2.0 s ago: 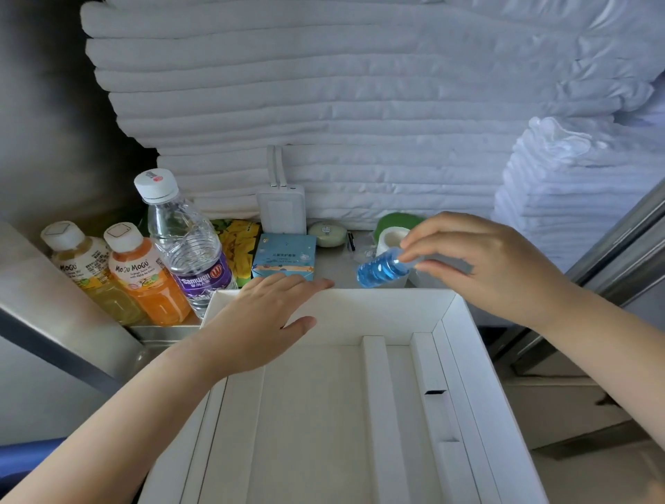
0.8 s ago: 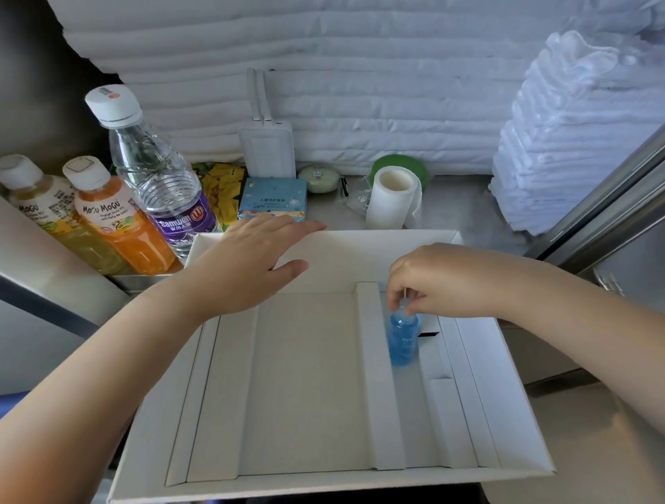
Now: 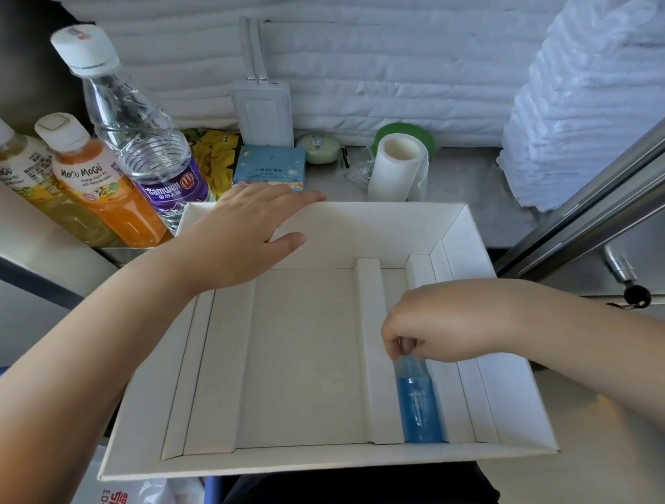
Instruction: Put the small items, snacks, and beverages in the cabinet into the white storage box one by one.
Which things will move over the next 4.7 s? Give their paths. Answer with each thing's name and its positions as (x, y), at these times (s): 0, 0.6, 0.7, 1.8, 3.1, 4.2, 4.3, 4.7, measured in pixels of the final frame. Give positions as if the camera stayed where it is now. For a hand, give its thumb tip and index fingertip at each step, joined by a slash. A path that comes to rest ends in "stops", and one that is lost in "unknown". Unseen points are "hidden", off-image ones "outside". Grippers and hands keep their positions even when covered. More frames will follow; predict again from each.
small blue spray bottle: (418, 403) (413, 390) stops
pale green oval case with black clip: (318, 148) (318, 148) (318, 148) (326, 166) (361, 141) (398, 285) (399, 287) (402, 290)
right hand: (414, 340)/(388, 352) (335, 145)/(318, 132) (335, 150)/(318, 134) (332, 170)/(330, 153) (377, 172)/(363, 117) (408, 306)/(390, 266) (406, 305)/(389, 267) (402, 321)/(383, 271)

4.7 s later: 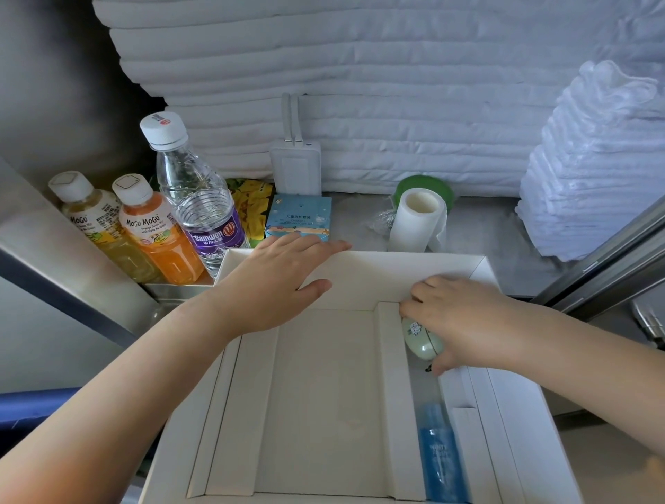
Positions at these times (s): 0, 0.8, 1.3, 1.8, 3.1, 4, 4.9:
pale green oval case with black clip: (423, 336) (427, 364) (426, 360) (427, 355) (423, 344) stops
left hand: (333, 273)/(350, 233) (333, 273)/(350, 232) (333, 274)/(350, 233) (333, 274)/(350, 232) (325, 273)/(343, 234) (321, 274)/(335, 236) (193, 186)/(193, 140)
right hand: (423, 367)/(403, 316) (427, 386)/(406, 343) (426, 384)/(400, 336) (426, 377)/(407, 330) (366, 224)/(360, 211) (399, 228)/(390, 191) (356, 218)/(347, 180)

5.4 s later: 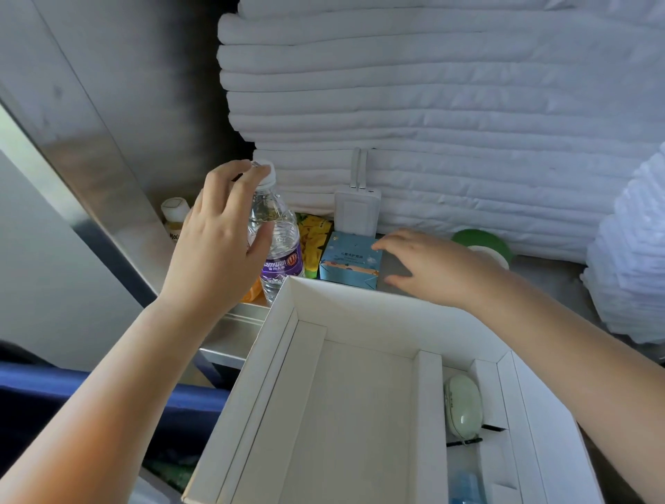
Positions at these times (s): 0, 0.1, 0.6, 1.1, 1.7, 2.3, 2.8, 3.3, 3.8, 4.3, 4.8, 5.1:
small light blue carton: (351, 260) (349, 260) (356, 262) (396, 278) (403, 267) stops
green and yellow banana chips bag: (313, 240) (313, 240) (313, 240) (313, 240) (313, 240) (301, 227) (303, 223) (300, 221) (294, 215) (286, 198) (318, 165) (392, 175)
left hand: (267, 220)/(260, 168) (267, 220)/(259, 170) (268, 213)/(258, 172) (267, 203)/(257, 176) (277, 204)/(260, 181) (278, 208)/(262, 180) (281, 208)/(266, 179) (282, 208)/(267, 179) (280, 208)/(265, 179) (280, 208)/(263, 182) (280, 211)/(261, 180) (284, 221)/(266, 177)
right hand: (380, 274)/(367, 241) (370, 275)/(351, 251) (376, 268)/(346, 257) (387, 264)/(370, 259) (333, 247)/(306, 231) (323, 230)/(292, 218) (296, 238)/(291, 225) (288, 251)/(284, 235) (294, 240)/(288, 231) (301, 235)/(283, 227) (362, 213)/(344, 200) (429, 237)/(415, 212)

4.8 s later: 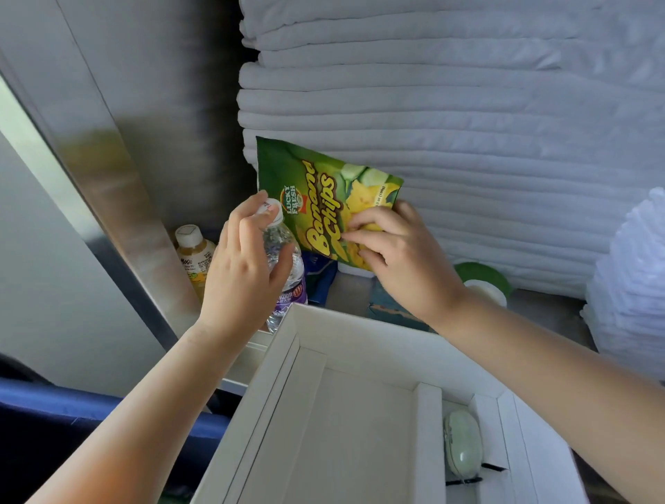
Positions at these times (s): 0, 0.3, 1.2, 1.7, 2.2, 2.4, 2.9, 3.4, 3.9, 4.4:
green and yellow banana chips bag: (326, 206) (393, 220) (406, 382) (381, 391) (382, 394) (382, 395) (380, 412) (370, 458) (361, 471) (360, 472)
left hand: (288, 242)/(272, 213) (291, 251)/(277, 210) (363, 393)/(381, 321) (361, 416)/(388, 339) (361, 421)/(393, 350) (359, 415)/(390, 345) (370, 376)/(389, 320) (369, 438)/(407, 383) (337, 473)/(381, 395) outside/(395, 436)
right hand: (366, 246)/(348, 233) (429, 272)/(416, 249) (446, 434)/(427, 404) unknown

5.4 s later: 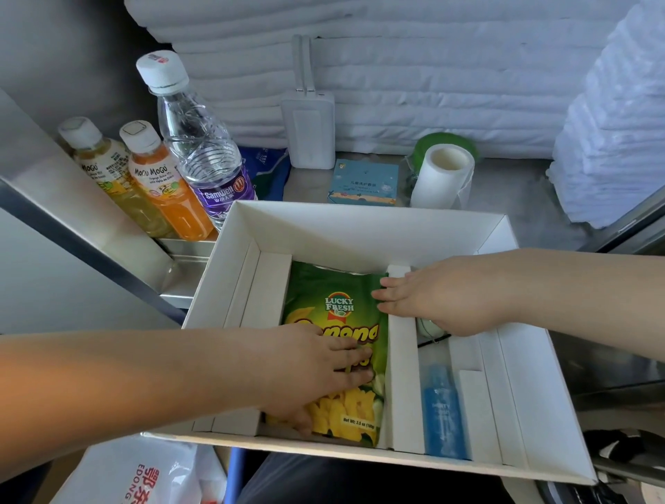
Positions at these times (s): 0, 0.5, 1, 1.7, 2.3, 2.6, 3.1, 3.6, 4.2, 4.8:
green and yellow banana chips bag: (332, 353) (330, 350) (330, 351) (326, 336) stops
blue and green Deeyeo wipes pack: (263, 171) (263, 171) (263, 171) (263, 171) (264, 162) (263, 165) (262, 166) (252, 138) (312, 93) (406, 95)
left hand: (318, 419)/(379, 368) (324, 385)/(359, 314) (329, 372)/(353, 316) (296, 237)/(301, 192) (297, 228)/(307, 182) stops
right hand: (424, 306)/(372, 299) (405, 295)/(373, 298) (394, 297)/(363, 297) (299, 167)/(274, 153) (277, 190)/(281, 187) (278, 195)/(263, 187) (273, 184)/(266, 175) (291, 143)/(275, 139) (349, 77)/(351, 87) (454, 85)/(454, 103)

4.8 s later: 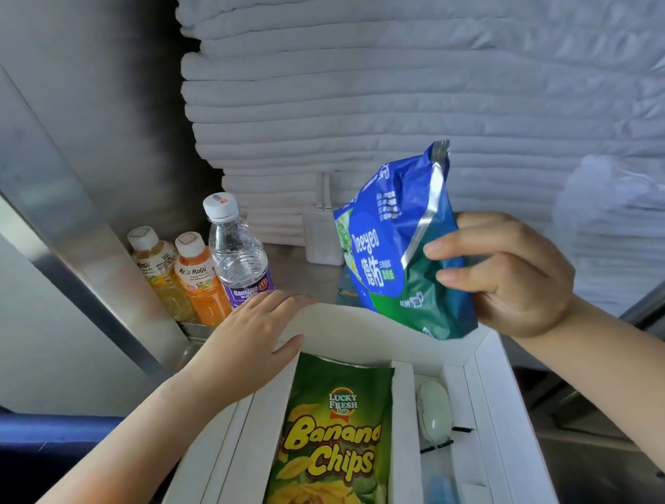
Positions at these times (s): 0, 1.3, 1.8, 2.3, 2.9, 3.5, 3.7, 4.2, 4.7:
blue and green Deeyeo wipes pack: (400, 249) (379, 419) (347, 430) (334, 447) (330, 461) (332, 464) (330, 463) (330, 462) (330, 448)
left hand: (310, 329)/(318, 286) (305, 346)/(317, 298) (302, 380)/(305, 371) (311, 391)/(284, 397) (313, 489)/(332, 372) outside/(333, 388) outside/(334, 386) (314, 498)/(335, 379) (329, 326)/(337, 282)
right hand: (434, 249)/(435, 258) (415, 370)/(410, 374) unknown

